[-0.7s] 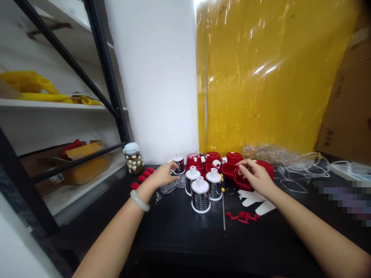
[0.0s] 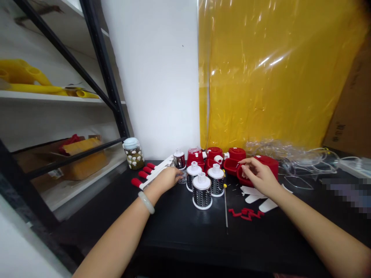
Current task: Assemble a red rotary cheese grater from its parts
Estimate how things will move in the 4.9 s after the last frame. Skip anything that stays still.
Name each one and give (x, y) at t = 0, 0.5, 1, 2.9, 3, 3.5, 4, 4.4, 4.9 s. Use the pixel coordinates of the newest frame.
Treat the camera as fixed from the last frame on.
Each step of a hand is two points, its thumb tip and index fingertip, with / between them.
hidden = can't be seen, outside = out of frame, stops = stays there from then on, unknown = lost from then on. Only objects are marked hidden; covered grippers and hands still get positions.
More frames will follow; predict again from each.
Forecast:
small clear plastic cover: (182, 177) (175, 162) (176, 162) (173, 162) (173, 162) (173, 161) (169, 152) (214, 156) (244, 166)
clear plastic grater housing: (297, 173) (297, 173) (297, 173) hidden (302, 166) (308, 164) (289, 165) (256, 165) (264, 172)
left hand: (183, 178)/(186, 176) (173, 160)/(173, 162) (172, 159)/(172, 163) (170, 157)/(170, 160) (170, 157)/(170, 160) (170, 157)/(169, 159) (162, 150)/(163, 149) (206, 172)/(213, 164) (233, 186)/(249, 178)
right hand: (242, 167)/(239, 165) (238, 169)/(237, 163) (200, 205)/(202, 165) unknown

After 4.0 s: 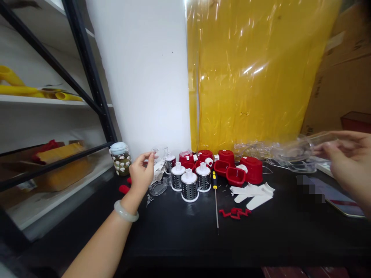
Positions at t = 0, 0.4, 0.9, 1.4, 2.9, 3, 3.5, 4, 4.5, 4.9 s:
small clear plastic cover: (160, 157) (202, 160) (228, 169) (229, 172) (219, 182) (218, 183) (219, 178) stops
clear plastic grater housing: (269, 165) (239, 167) (246, 173) (241, 175) (228, 182) (228, 184) (232, 176) (234, 174) (228, 176) (224, 177)
left hand: (153, 155)/(154, 154) (196, 176)/(202, 168) (221, 188)/(235, 180) (233, 194)/(237, 178) (227, 199)/(207, 156) (228, 200)/(208, 157) (232, 195)/(218, 164) (233, 189)/(219, 162) (229, 186)/(219, 164) (228, 189)/(216, 164)

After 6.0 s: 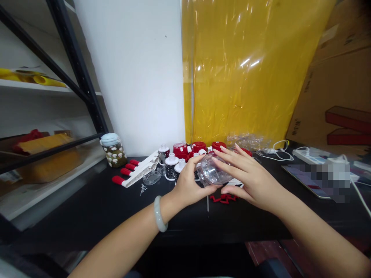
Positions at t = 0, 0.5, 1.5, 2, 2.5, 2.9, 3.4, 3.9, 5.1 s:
small clear plastic cover: (208, 170) (205, 170) (201, 167) (184, 154) (119, 160) (131, 163) (158, 159) (174, 160) (169, 152)
clear plastic grater housing: (215, 170) (211, 173) (208, 177) (197, 162) (137, 167) (146, 168) (170, 165) (184, 168) (179, 157)
steel grater drum with white cap: (179, 168) (179, 168) (179, 168) (179, 168) (179, 168) (181, 178) (255, 147) (267, 160) hidden
steel grater drum with white cap: hidden hidden hidden hidden (196, 168) (196, 168) (196, 168) (196, 168) (268, 159)
left hand: (218, 187)/(204, 156) (214, 181)/(206, 162) (212, 174)/(205, 159) (192, 165)/(183, 151) (128, 175)/(111, 159) (138, 171)/(127, 158) (161, 165)/(153, 154) (179, 169)/(173, 157) (171, 169)/(162, 154)
right hand: (221, 188)/(213, 162) (218, 177)/(210, 161) (214, 167)/(206, 162) (232, 168)/(229, 167) (184, 173)/(186, 152) (178, 185)/(177, 164) (247, 148)/(258, 130) (257, 158)/(267, 148) (264, 158)/(271, 146)

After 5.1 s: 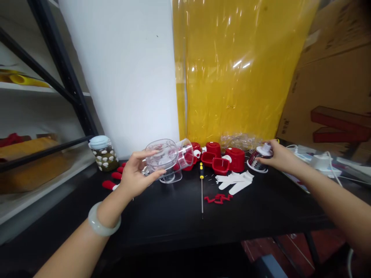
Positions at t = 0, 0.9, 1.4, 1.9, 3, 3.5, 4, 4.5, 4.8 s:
small clear plastic cover: (161, 154) (160, 156) (147, 151) (127, 149) (173, 163) (179, 171) (180, 179) (137, 148) (138, 149)
clear plastic grater housing: (172, 159) (171, 160) (160, 158) (144, 157) (181, 163) (186, 170) (186, 177) (149, 155) (149, 154)
steel grater drum with white cap: (260, 158) (261, 167) stops
steel grater drum with white cap: hidden hidden hidden (166, 168) (288, 171) (281, 171) (278, 173) stops
left hand: (163, 172)/(154, 157) (162, 172)/(153, 156) (151, 169)/(139, 153) (133, 166)/(118, 150) (173, 178)/(172, 164) (175, 185)/(177, 173) (175, 190)/(181, 181) (145, 163)/(132, 151) (144, 163)/(131, 151)
right hand: (256, 157)/(262, 145) (256, 167)/(257, 154) (211, 162)/(210, 149) (158, 178)/(155, 162) (278, 168)/(284, 146) (274, 166)/(283, 149) (207, 190)/(196, 169) (158, 200)/(157, 199) (141, 193)/(141, 195)

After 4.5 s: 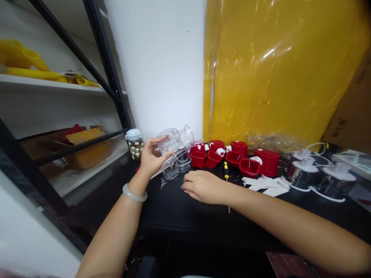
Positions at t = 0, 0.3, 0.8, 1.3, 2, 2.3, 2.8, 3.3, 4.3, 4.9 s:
small clear plastic cover: (169, 141) (169, 142) (173, 145) (183, 151) (191, 161) (197, 164) (199, 171) (199, 170) (200, 165) (204, 173)
clear plastic grater housing: (179, 148) (178, 147) (181, 149) (190, 154) (197, 162) (202, 163) (201, 171) (201, 170) (204, 164) (207, 170)
small metal screw: hidden hidden (165, 177) (191, 181) (217, 176) (209, 156) (196, 161) (196, 163) hidden hidden
left hand: (175, 155)/(164, 143) (174, 155)/(163, 143) (177, 157)/(167, 145) (186, 165)/(180, 151) (192, 174)/(190, 158) (196, 178)/(196, 164) (199, 181)/(199, 169) (198, 180)/(199, 169) (199, 181)/(198, 166) (198, 182)/(205, 176)
right hand: (186, 191)/(184, 190) (169, 183)/(168, 184) (169, 178)/(168, 180) (196, 182)/(194, 186) (224, 179)/(223, 181) (211, 160)/(213, 161) (196, 162)/(199, 162) (200, 163)/(200, 163) (208, 158)/(205, 155) (207, 165)/(202, 164)

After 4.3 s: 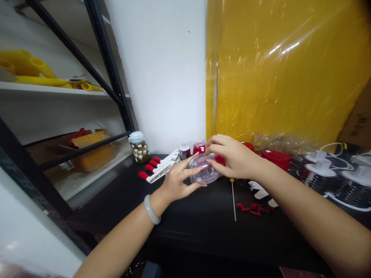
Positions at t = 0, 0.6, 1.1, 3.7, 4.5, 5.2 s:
small clear plastic cover: (203, 169) (207, 178) (203, 168) (212, 182) (210, 178) (210, 174)
clear plastic grater housing: (207, 168) (210, 175) (210, 166) (219, 177) (217, 175) (214, 173)
black and yellow screwdriver: (232, 188) (232, 188) (232, 188) hidden hidden (272, 175)
left hand: (202, 186)/(201, 171) (201, 187)/(208, 182) (200, 181)/(202, 169) (206, 188)/(213, 184) (206, 187)/(213, 180) (209, 182)/(215, 178)
right hand: (211, 161)/(207, 159) (210, 169)/(205, 168) (229, 150)/(230, 152) unknown

